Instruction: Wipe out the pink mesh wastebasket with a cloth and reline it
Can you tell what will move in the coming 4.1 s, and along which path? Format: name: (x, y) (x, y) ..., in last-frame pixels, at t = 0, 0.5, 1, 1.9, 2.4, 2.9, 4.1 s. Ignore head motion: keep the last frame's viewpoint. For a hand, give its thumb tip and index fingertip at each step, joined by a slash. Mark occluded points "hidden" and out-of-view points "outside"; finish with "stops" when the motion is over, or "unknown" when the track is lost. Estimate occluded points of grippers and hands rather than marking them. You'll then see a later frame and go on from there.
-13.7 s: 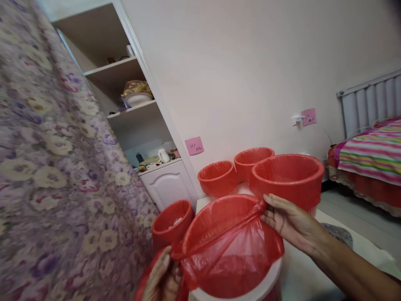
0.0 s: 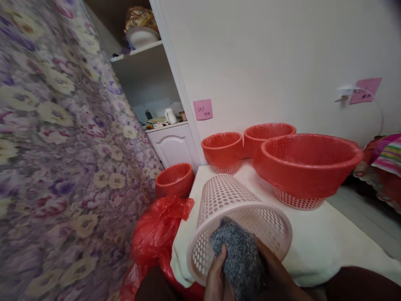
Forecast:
pink mesh wastebasket: (235, 216) (235, 216) (235, 216) (235, 216) (235, 233) (230, 231) (236, 221)
gray speckled cloth: (239, 258) (247, 260) (236, 259) (249, 240) hidden hidden hidden
left hand: (225, 245)/(235, 238) (239, 246)/(229, 233) (231, 245)/(224, 236) (202, 266)/(185, 244) (193, 248)/(198, 223) (190, 250)/(193, 229) (198, 231)/(202, 224)

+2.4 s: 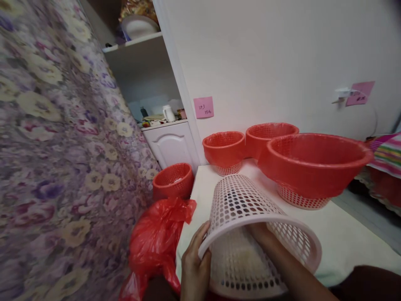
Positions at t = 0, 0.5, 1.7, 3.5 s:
pink mesh wastebasket: (251, 234) (242, 233) (245, 222) hidden
left hand: (204, 253)/(207, 225) (199, 254)/(202, 231) (205, 233)/(207, 225) unknown

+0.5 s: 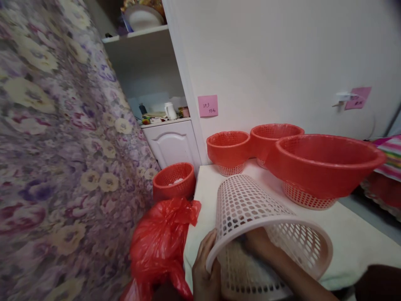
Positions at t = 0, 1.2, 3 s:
pink mesh wastebasket: (260, 234) (258, 223) hidden
left hand: (214, 258)/(214, 233) (215, 235)/(216, 227) unknown

